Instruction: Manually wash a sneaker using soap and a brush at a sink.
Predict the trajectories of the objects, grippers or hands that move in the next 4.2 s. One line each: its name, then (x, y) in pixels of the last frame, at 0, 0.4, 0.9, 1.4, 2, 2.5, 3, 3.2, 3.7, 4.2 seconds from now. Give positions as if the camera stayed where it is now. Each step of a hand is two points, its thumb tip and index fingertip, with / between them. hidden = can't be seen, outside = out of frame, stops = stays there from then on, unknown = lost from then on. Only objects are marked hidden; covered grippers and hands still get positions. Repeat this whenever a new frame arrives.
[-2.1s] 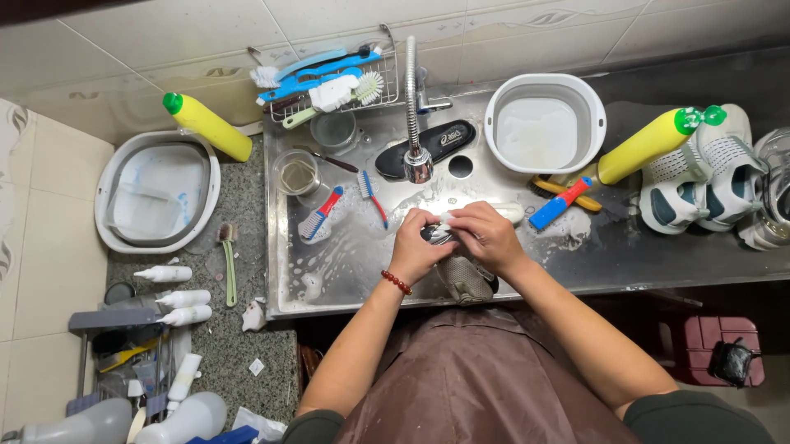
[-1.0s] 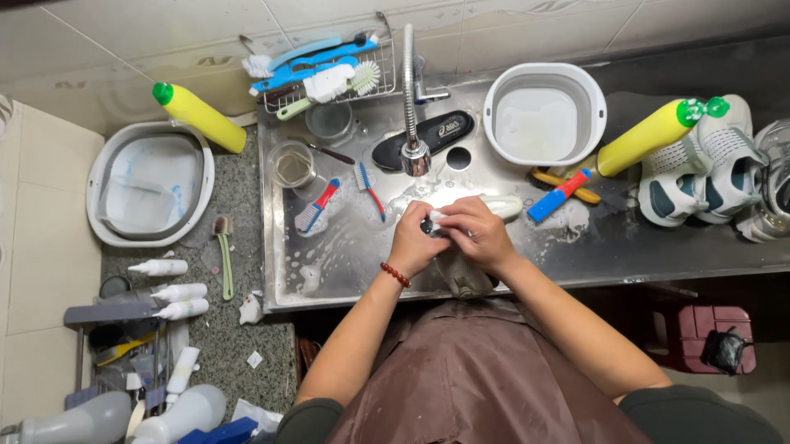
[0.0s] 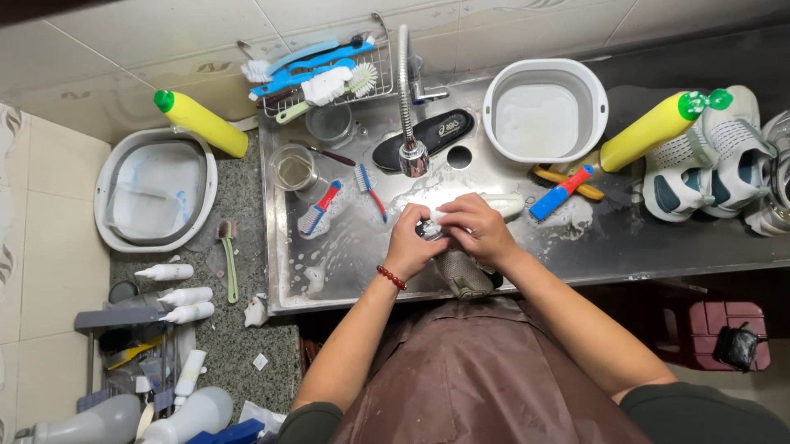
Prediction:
small white sponge: (437, 216) (445, 214) (436, 212) (429, 220) (469, 211) (453, 224) (449, 222) (436, 223) (428, 224) (424, 232)
right hand: (454, 228)/(447, 220) (457, 226)/(451, 218) (451, 226)/(445, 219) (446, 230)/(439, 221) (479, 214)/(469, 196) (461, 229)/(455, 221) (459, 230)/(450, 219) (454, 230)/(445, 220) (446, 231)/(436, 222) (438, 240)/(428, 231)

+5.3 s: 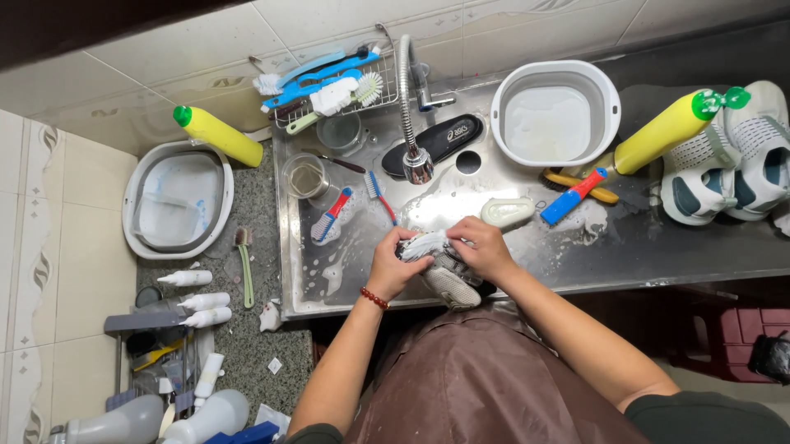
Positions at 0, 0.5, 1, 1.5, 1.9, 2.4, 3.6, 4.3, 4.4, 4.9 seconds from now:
right hand: (450, 238)/(445, 232) (449, 244)/(444, 237) (460, 242)/(457, 239) (448, 243)/(447, 238) (442, 245)/(439, 238) (446, 244)/(441, 236) (453, 243)/(449, 237) (444, 237)/(439, 229) (439, 242)/(433, 234) (463, 248)/(460, 243)

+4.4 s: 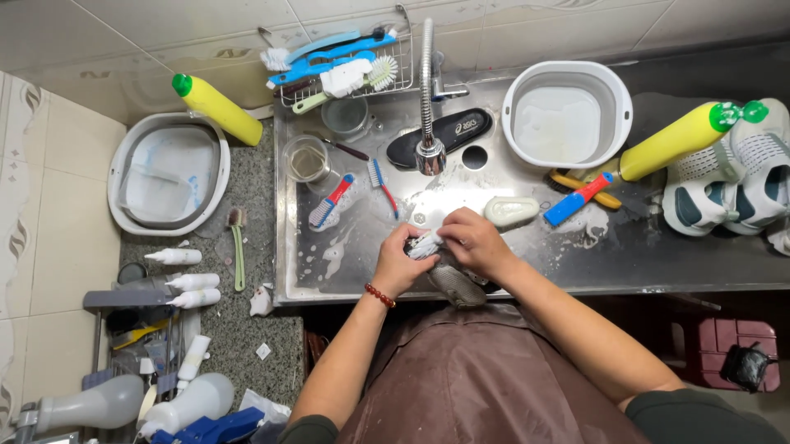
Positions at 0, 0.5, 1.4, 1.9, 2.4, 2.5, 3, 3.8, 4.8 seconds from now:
small white sponge: (438, 234) (463, 241) (478, 243) (466, 245) (488, 239) (466, 241) (476, 240) (493, 237) (491, 237)
left hand: (437, 251)/(422, 233) (428, 257)/(416, 237) (424, 263)/(418, 240) (426, 264)/(421, 242) (424, 264)/(419, 245) (424, 265)/(420, 245) (422, 262)/(416, 242) stops
right hand: (446, 238)/(441, 229) (468, 244)/(465, 239) (481, 249)/(477, 243) (476, 253)/(472, 247) (491, 245)/(485, 237) (477, 248)/(471, 240) (489, 244)/(484, 237) stops

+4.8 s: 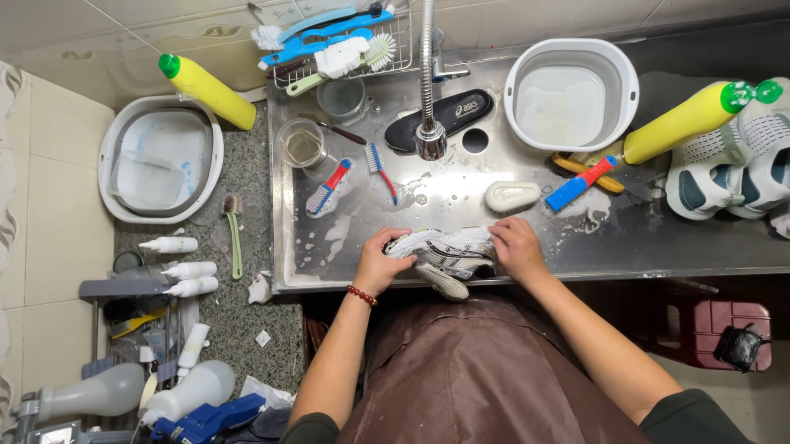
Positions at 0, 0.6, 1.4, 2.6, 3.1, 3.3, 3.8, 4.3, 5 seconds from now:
white and silver sneaker with black stripes: (444, 253) (453, 269) (449, 264) (440, 259) (435, 258) (434, 258) (438, 256) (437, 261) (439, 271)
small white sponge: (490, 232) (419, 241) (478, 238) (499, 236) (482, 235) (474, 236) (501, 222) (473, 226) (454, 251)
left hand: (415, 259)/(412, 236) (435, 253)/(433, 227) (423, 261)/(420, 237) (405, 260)/(399, 239) (398, 265)/(396, 242) (398, 265)/(397, 243) (399, 263)/(397, 241) (401, 264)/(399, 242) (426, 276)/(427, 248)
right hand: (490, 239)/(486, 231) (436, 249)/(426, 239) (481, 244)/(475, 237) (501, 240)/(498, 233) (487, 242)/(485, 236) (483, 245)/(480, 238) (506, 226)/(506, 221) (474, 226)/(470, 220) (461, 248)/(460, 242)

